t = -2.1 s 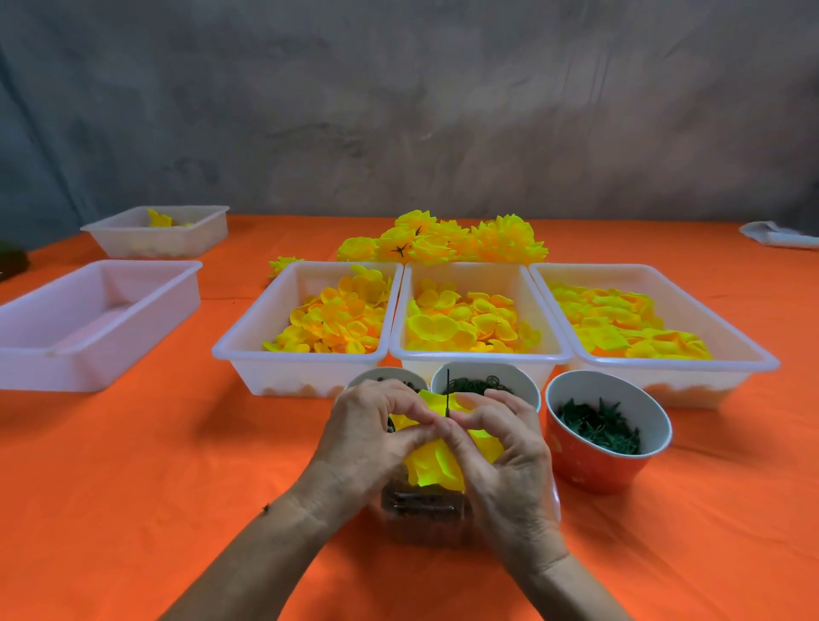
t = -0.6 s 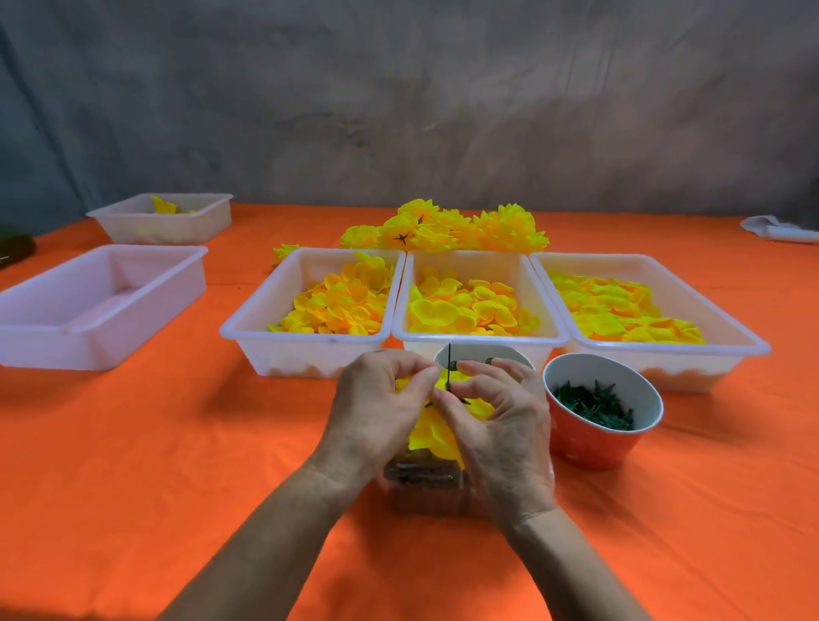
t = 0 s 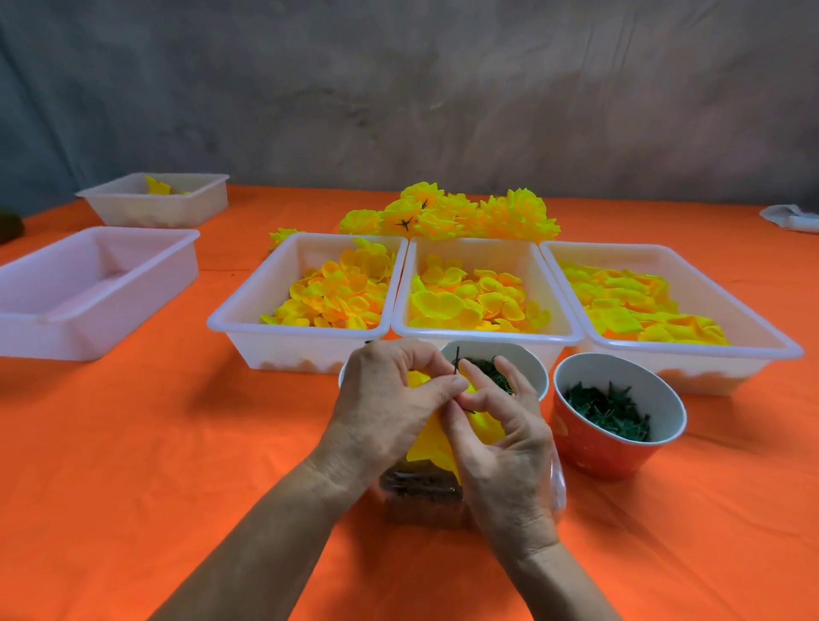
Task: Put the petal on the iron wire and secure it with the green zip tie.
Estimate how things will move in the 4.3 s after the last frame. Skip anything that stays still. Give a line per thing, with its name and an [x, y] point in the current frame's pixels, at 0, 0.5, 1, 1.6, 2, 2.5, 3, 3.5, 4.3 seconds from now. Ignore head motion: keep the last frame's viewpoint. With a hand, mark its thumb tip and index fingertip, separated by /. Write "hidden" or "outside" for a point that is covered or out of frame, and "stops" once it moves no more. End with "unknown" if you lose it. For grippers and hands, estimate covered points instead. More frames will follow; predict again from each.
yellow fabric rose: [444, 429] [445, 430] [440, 407] [450, 332] [548, 293] [546, 288] [526, 292] [525, 288] [492, 307]
left hand: [468, 374]/[457, 385] [460, 363]/[452, 371] [364, 364]/[386, 345] [461, 406]/[458, 402] [463, 400]/[458, 381] [506, 297]/[490, 279] [483, 259]/[484, 252] [447, 241]/[452, 243] [467, 279]/[444, 280]
right hand: [438, 400]/[443, 406] [436, 399]/[437, 398] [438, 377]/[442, 382] [456, 292]/[458, 303] [537, 301]/[540, 295] [523, 295]/[508, 289] [518, 319]/[496, 307] [560, 332]/[506, 290] [477, 332]/[467, 316]

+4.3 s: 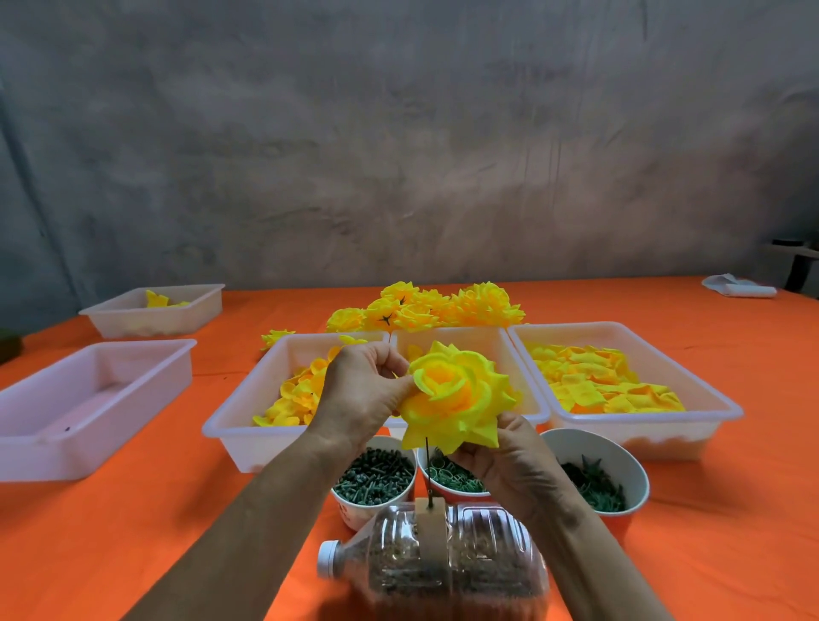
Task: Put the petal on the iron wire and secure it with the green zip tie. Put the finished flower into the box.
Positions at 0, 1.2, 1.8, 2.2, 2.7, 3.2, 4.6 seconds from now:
yellow fabric rose: [456, 397] [445, 393] [453, 394] [448, 400] [453, 387] [439, 368] [456, 288]
left hand: [434, 374]/[414, 377] [427, 344]/[413, 354] [418, 381]/[416, 374] [404, 381]/[419, 378] [416, 374]/[410, 367] [406, 342]/[406, 338] [371, 345]/[375, 356]
right hand: [443, 421]/[436, 407] [436, 424]/[434, 410] [440, 416]/[444, 404] [435, 428]/[437, 419] [443, 408]/[445, 406] [436, 376]/[435, 372] [377, 325]/[368, 322]

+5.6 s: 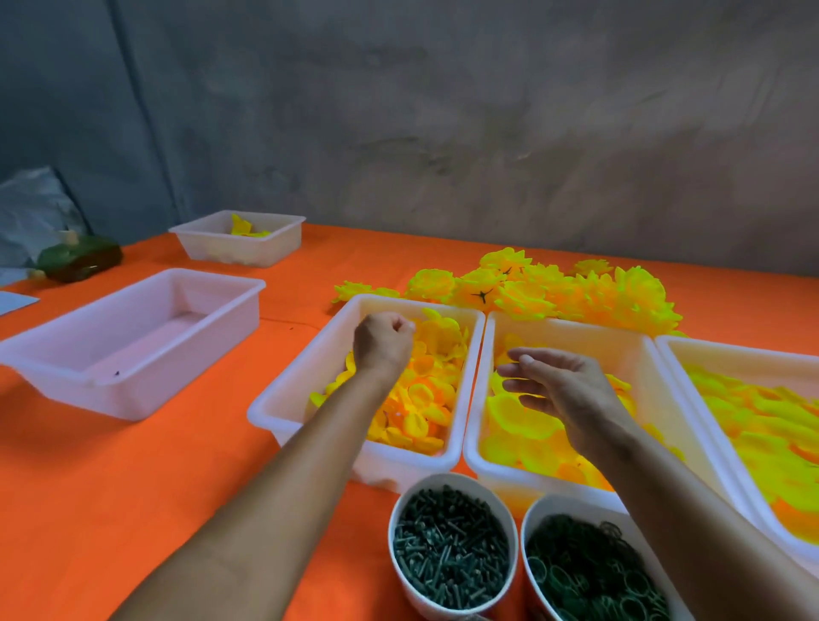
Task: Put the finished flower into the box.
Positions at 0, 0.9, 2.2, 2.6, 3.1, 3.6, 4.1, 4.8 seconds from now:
small yellow petal piece: hidden [440, 337] [449, 354] [445, 360] [443, 360] [451, 343] [449, 341] [454, 333]
left hand: [409, 325]/[412, 340] [431, 335]/[426, 331] [456, 349]/[455, 330] [466, 364]/[451, 336] [441, 362]/[450, 329] [411, 332]/[422, 319] [397, 326]/[407, 314] [390, 329]/[393, 309]
right hand: [518, 356]/[505, 353] [463, 335]/[460, 337] [450, 344]/[452, 361] [457, 333]/[474, 362] [452, 352]/[456, 354] [465, 343]/[470, 340] [460, 347]/[462, 344] [475, 334]/[475, 340]

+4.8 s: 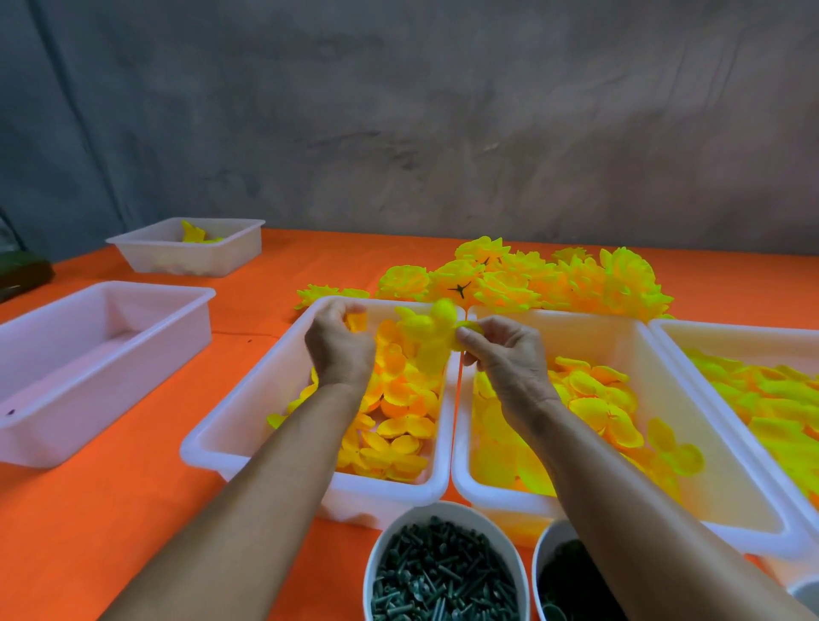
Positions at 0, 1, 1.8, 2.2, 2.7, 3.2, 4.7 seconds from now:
small yellow petal piece: [431, 330] [421, 334] [436, 350] [435, 350] [428, 341] [440, 345] hidden
small yellow petal piece: hidden hidden hidden hidden [394, 316] [359, 335] hidden
left hand: [357, 332]/[360, 309] [428, 336]/[427, 326] [434, 339]/[430, 336] [445, 331]/[420, 319] [393, 310]/[393, 312] [351, 356]/[356, 357] [403, 340]/[409, 348]
right hand: [455, 331]/[456, 337] [443, 337]/[442, 329] [439, 333]/[451, 347] [442, 331]/[457, 346] [440, 330]/[462, 345] [440, 340]/[462, 328] [500, 279]/[501, 280]

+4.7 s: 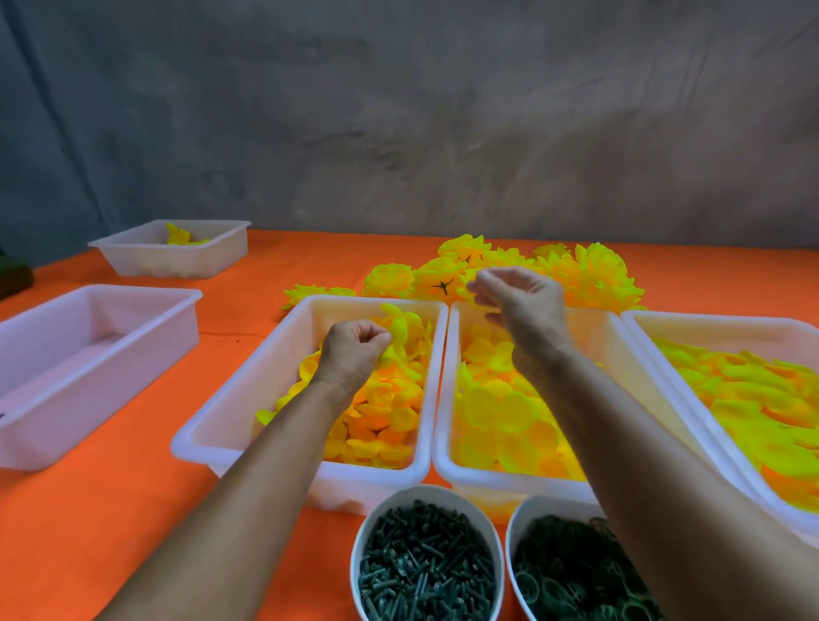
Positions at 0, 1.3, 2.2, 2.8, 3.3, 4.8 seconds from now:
yellow four-lobed petal piece: hidden [507, 375] [527, 345] [554, 338] [549, 343] hidden
yellow four-lobed petal piece: hidden hidden hidden [487, 376] [496, 369] [525, 409]
left hand: [387, 335]/[392, 343] [363, 333]/[376, 346] [483, 324]/[484, 315] [498, 360]/[492, 353] [495, 355]/[483, 344] [523, 328]/[515, 377]
right hand: [476, 275]/[477, 275] [532, 378]/[533, 370] [550, 346]/[564, 352] [576, 338]/[578, 337] [562, 341]/[567, 344] [519, 389]/[522, 375]

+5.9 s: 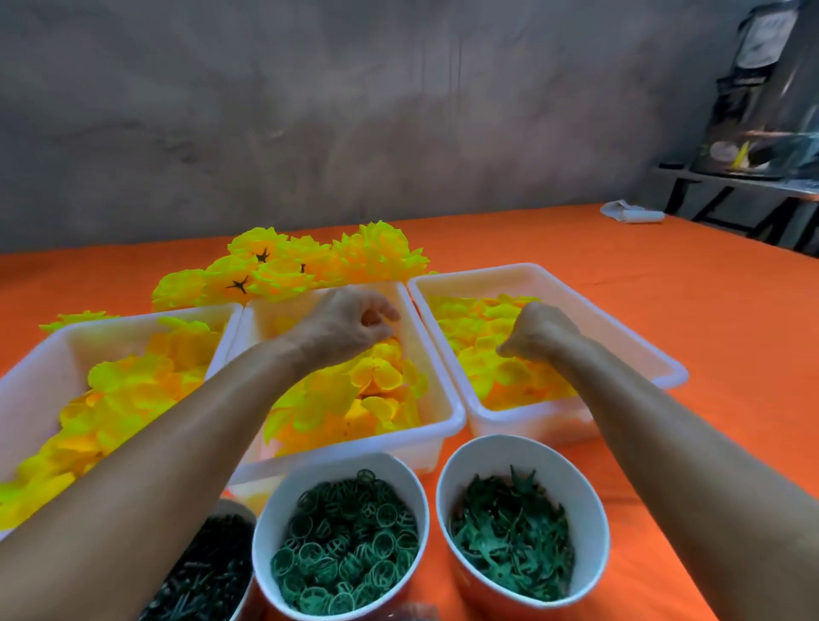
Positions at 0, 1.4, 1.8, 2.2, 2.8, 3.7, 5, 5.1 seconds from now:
large yellow petal piece: hidden [436, 317] [444, 325] [446, 322] [447, 324] [430, 312] [437, 297] [437, 299]
left hand: [391, 324]/[399, 315] [427, 307]/[427, 298] [432, 318]/[432, 313] [436, 316]/[434, 309] [456, 325]/[429, 275] [416, 321]/[422, 319] [416, 313]/[402, 291] [414, 311]/[395, 284]
right hand: [503, 349]/[519, 340] [453, 303]/[443, 293] [446, 315]/[462, 309] [446, 307]/[470, 308] [431, 315]/[478, 313] [430, 318]/[437, 326] [475, 307]/[482, 300] [487, 297]/[487, 295]

